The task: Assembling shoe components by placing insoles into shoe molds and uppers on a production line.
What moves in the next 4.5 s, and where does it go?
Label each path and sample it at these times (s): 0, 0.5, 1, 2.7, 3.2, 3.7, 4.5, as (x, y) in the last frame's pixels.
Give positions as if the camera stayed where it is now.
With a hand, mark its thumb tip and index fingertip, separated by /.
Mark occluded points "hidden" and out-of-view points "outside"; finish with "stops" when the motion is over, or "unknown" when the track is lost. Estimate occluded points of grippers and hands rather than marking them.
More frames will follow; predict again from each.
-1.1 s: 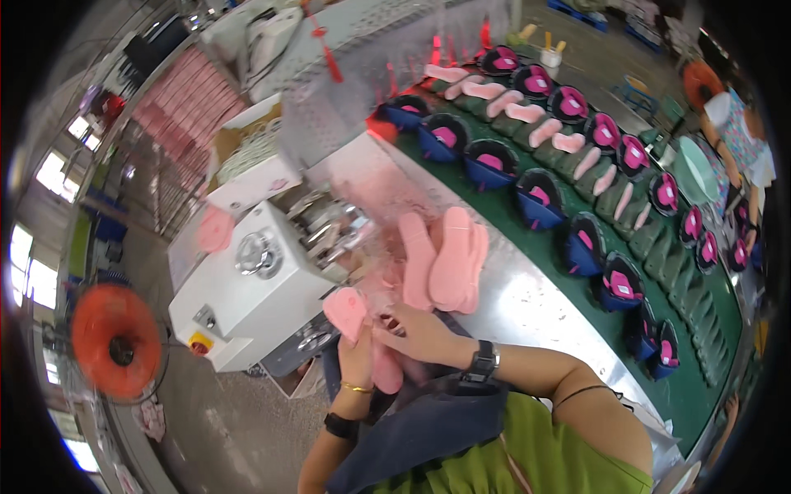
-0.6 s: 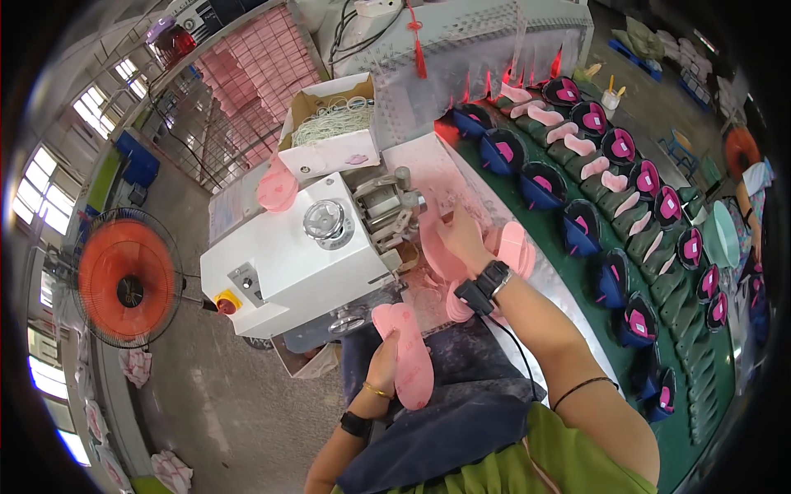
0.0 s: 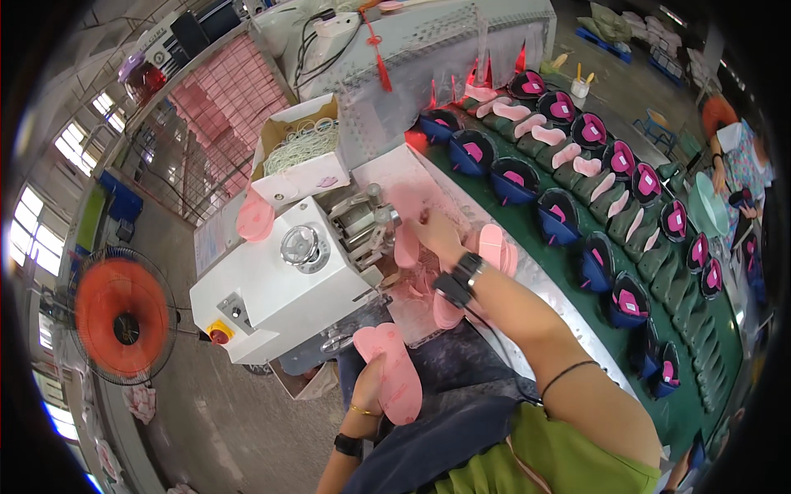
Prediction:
pink insole: (407, 235) (581, 193) (674, 258) hidden hidden (662, 258) (662, 258)
pink insole: hidden hidden hidden (454, 181) (680, 272) stops
pink insole: hidden hidden hidden hidden hidden (491, 284) (414, 218)
pink insole: (392, 370) (390, 362) (396, 363) (388, 381) (390, 367) (405, 357) (390, 380)
left hand: (383, 354)/(396, 349) (387, 343)/(401, 341) (391, 348)/(405, 344) (375, 360)/(396, 359) (383, 346)/(394, 344) (403, 342)/(406, 337) (374, 355)/(407, 358)
right hand: (414, 220)/(422, 222) (565, 219)/(562, 220) (648, 266)/(656, 256) (439, 196)/(444, 196) (659, 286)/(669, 282) (478, 297)/(478, 294) (441, 241)/(449, 234)

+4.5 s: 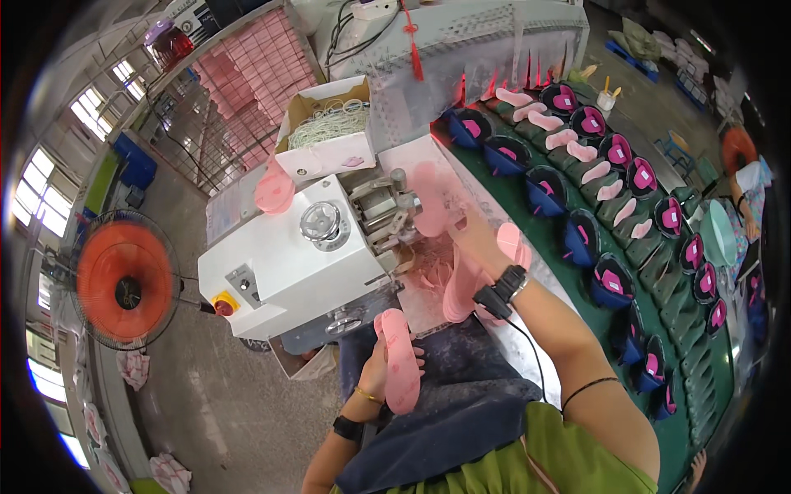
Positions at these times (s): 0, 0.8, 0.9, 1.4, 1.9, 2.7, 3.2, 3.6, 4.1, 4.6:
pink insole: (430, 200) (542, 170) (647, 230) (680, 284) stops
pink insole: hidden hidden hidden hidden (461, 297) (441, 234) (539, 193) (682, 303) stops
pink insole: (398, 359) (389, 358) (414, 351) (415, 358) (419, 340) (402, 361) (402, 359) (402, 351) (410, 358) (453, 263)
left hand: (383, 334)/(415, 338) (381, 333)/(408, 341) (394, 324)/(417, 337) (414, 322)/(432, 339) (426, 321)/(426, 319) (381, 328)/(421, 341) (377, 327)/(419, 338) (390, 311)/(422, 326) (407, 319)/(416, 320) (389, 343)/(398, 340)
right hand: (451, 226)/(458, 220) (531, 193)/(528, 197) (611, 232)/(611, 234) (655, 285)/(663, 277) (464, 291)/(465, 284) (461, 226)/(469, 215) (519, 204)/(514, 208) (667, 317)/(672, 317) (508, 295)/(506, 287) (457, 248)/(458, 238)

